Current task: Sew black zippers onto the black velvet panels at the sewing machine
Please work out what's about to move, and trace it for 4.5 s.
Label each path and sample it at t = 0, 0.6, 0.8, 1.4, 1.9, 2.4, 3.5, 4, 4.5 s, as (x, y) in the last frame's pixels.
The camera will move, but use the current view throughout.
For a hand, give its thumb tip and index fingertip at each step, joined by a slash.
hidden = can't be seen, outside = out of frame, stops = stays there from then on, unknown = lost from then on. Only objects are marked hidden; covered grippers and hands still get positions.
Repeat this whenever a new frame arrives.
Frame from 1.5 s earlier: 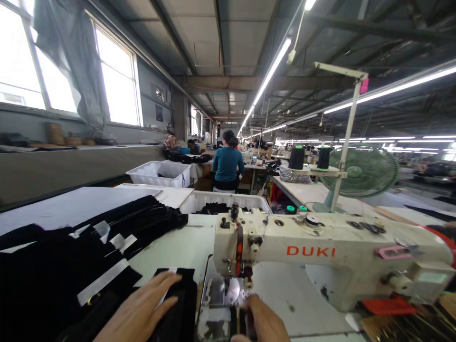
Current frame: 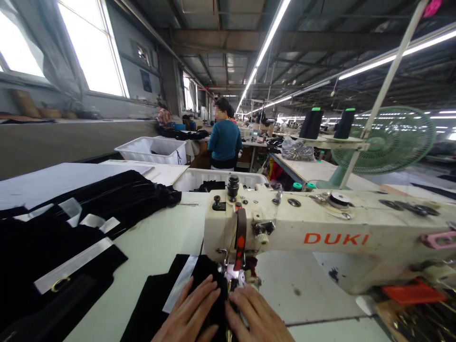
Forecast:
black velvet panel with leather trim and gold ring: (186, 310) (177, 309) (177, 309) (177, 308) (178, 303) (176, 302) (175, 322) (171, 298) (165, 337)
black zipper with gold teeth: (229, 321) (230, 320) (230, 320) (230, 319) (229, 316) (231, 312) outside outside outside
right hand: (233, 317)/(224, 306) (231, 313)/(226, 305) (231, 313)/(225, 306) (232, 319)/(225, 306) (226, 302)/(223, 278) (227, 298)/(225, 274) outside/(241, 317) outside outside

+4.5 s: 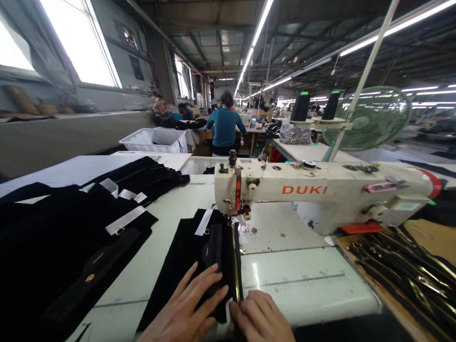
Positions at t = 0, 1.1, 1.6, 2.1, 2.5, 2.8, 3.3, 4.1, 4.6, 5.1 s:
black velvet panel with leather trim and gold ring: (191, 264) (198, 260) (199, 245) (199, 234) (198, 239) (198, 242) (204, 242) (198, 225) (198, 218) (199, 210)
black zipper with gold teeth: (237, 266) hidden (235, 246) (235, 244) (236, 255) (237, 259) (236, 262) (234, 240) (233, 234) (232, 228)
left hand: (207, 311)/(230, 291) (223, 303)/(238, 292) unknown

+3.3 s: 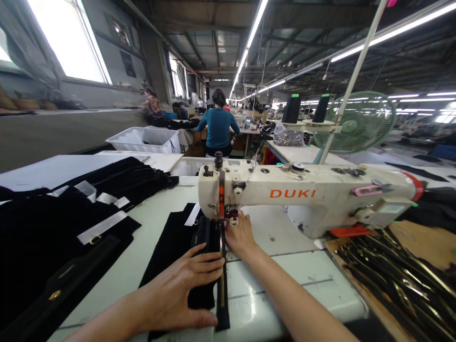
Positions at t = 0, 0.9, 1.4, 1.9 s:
black velvet panel with leather trim and gold ring: (185, 252) (181, 232) (182, 225) (183, 216)
black zipper with gold teeth: (222, 271) (219, 247) (219, 240) (218, 234)
left hand: (213, 327)/(228, 272) (208, 285)/(226, 255) (202, 260)/(222, 250) (207, 270)/(221, 234)
right hand: (225, 223)/(224, 222) (230, 242)/(218, 230) (231, 248)/(216, 238) (230, 246)/(216, 237)

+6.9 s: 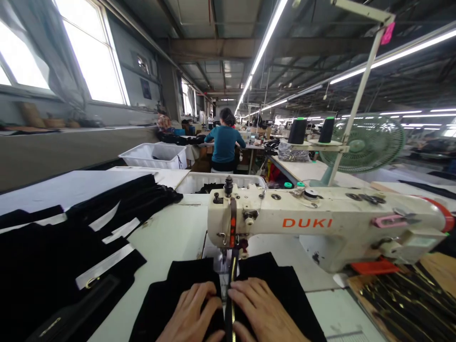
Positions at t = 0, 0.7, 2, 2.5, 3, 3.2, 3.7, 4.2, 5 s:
black velvet panel with leather trim and gold ring: (274, 296) (270, 287) (288, 322) (288, 322) (288, 322) (288, 322) (288, 322) (278, 307) (264, 284)
plain black velvet panel: (157, 251) (176, 316) hidden hidden outside (190, 329) (193, 317) (190, 290) (185, 293)
right hand: (232, 327)/(225, 297) (233, 290)/(223, 274) unknown

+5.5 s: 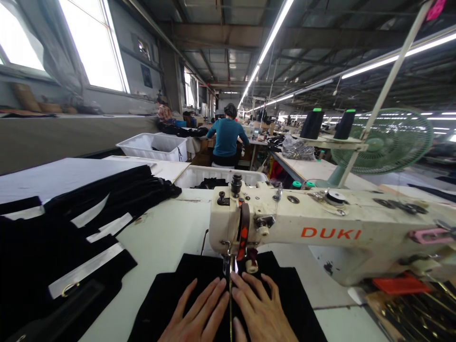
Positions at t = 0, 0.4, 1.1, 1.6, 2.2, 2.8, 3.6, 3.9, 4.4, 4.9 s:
black velvet panel with leather trim and gold ring: (274, 304) (276, 299) (276, 298) (275, 298) (273, 297) (271, 284) outside outside outside outside
black zipper with gold teeth: (231, 307) (230, 304) (230, 304) (230, 305) (231, 305) (230, 296) (233, 320) (234, 311) (234, 314) (232, 316)
plain black velvet panel: (182, 302) (184, 299) (183, 297) (182, 298) (182, 297) (184, 286) outside (171, 340) stops
left hand: (223, 325)/(233, 294) (217, 323)/(233, 299) (218, 319)/(231, 296) (216, 321)/(230, 296) (217, 323)/(233, 296) (224, 321)/(234, 278) outside outside outside outside
right hand: (237, 308)/(231, 294) (230, 315)/(232, 294) (237, 309)/(232, 292) (229, 312)/(230, 292) (236, 307)/(231, 290) (234, 289)/(230, 274) outside outside outside outside

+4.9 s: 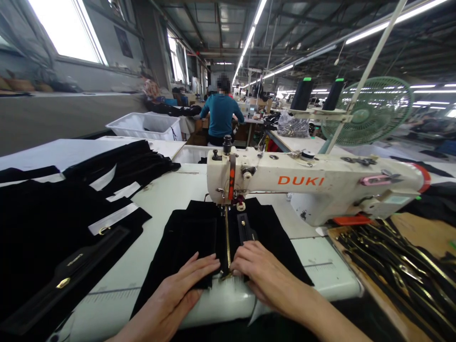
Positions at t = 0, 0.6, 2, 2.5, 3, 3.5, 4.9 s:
black velvet panel with leather trim and gold ring: (267, 247) (268, 249) (267, 253) (262, 239) (259, 229) (256, 219) (256, 214)
black zipper with gold teeth: (228, 244) (229, 246) (228, 248) (227, 236) (226, 227) (224, 218) (224, 216)
plain black velvet panel: (183, 253) (181, 254) (183, 260) (186, 238) (188, 222) (190, 211) (192, 203)
left hand: (198, 287)/(219, 265) (197, 290)/(219, 268) (210, 312)/(235, 284) unknown
right hand: (244, 272)/(233, 279) (248, 284)/(232, 283) (235, 286)/(224, 282) unknown

